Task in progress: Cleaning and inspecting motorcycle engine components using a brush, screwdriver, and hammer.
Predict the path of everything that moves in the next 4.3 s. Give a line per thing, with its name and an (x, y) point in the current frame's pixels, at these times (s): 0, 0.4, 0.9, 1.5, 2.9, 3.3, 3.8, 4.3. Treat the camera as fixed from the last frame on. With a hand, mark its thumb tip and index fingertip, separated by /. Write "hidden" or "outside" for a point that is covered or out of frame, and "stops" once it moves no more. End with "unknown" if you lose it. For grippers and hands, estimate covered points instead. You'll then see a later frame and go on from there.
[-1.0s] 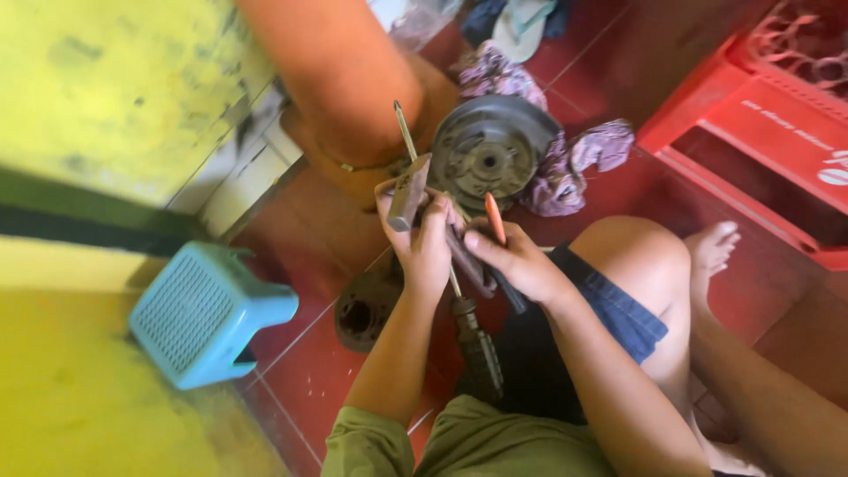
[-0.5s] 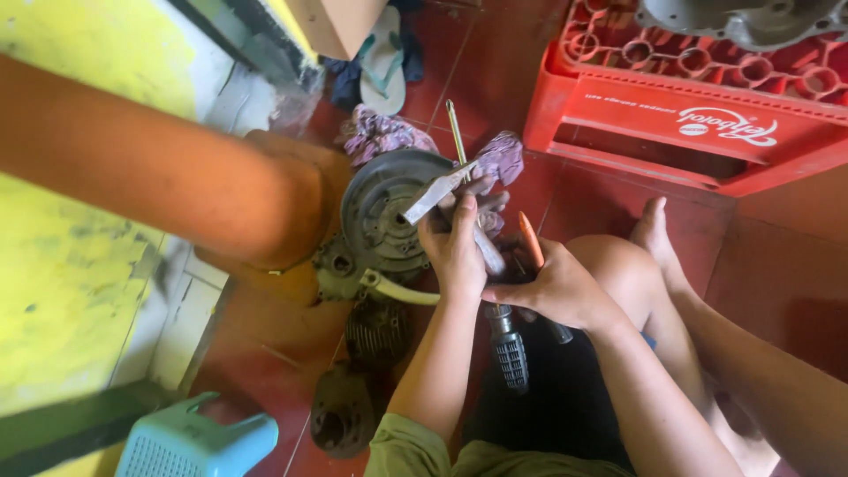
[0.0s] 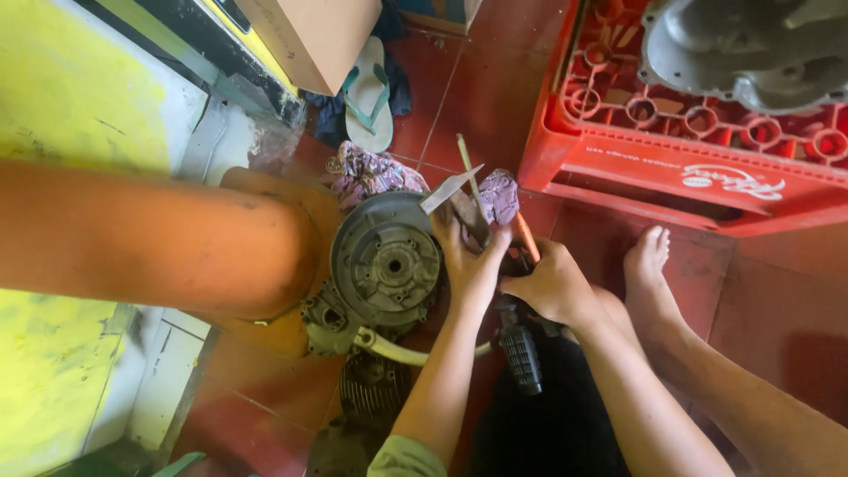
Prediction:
hammer with wooden handle: (469, 219) (465, 136) (471, 123) (479, 104) (482, 124) stops
long black-handled screwdriver: (504, 294) (473, 196) (461, 163) (463, 147) (457, 136) stops
orange-handled brush: (533, 252) (496, 157) (488, 144) (494, 139) (576, 229) (708, 310) outside outside
red plastic bottle crate: (696, 133) (696, 133) (696, 133) (696, 133) (696, 133) (696, 133) (696, 133) (657, 136)
left hand: (507, 220)/(450, 190) (476, 164)/(483, 168) (470, 167)/(458, 157) (482, 201)/(453, 163) (502, 194)/(526, 180) (592, 244)/(593, 209) (733, 150)/(707, 116) (652, 103)/(569, 54)
right hand: (489, 282)/(493, 244) (468, 179)/(481, 160) (466, 156)/(484, 149) (480, 141)/(490, 139) (550, 234)/(553, 193) (682, 299)/(673, 282) outside outside

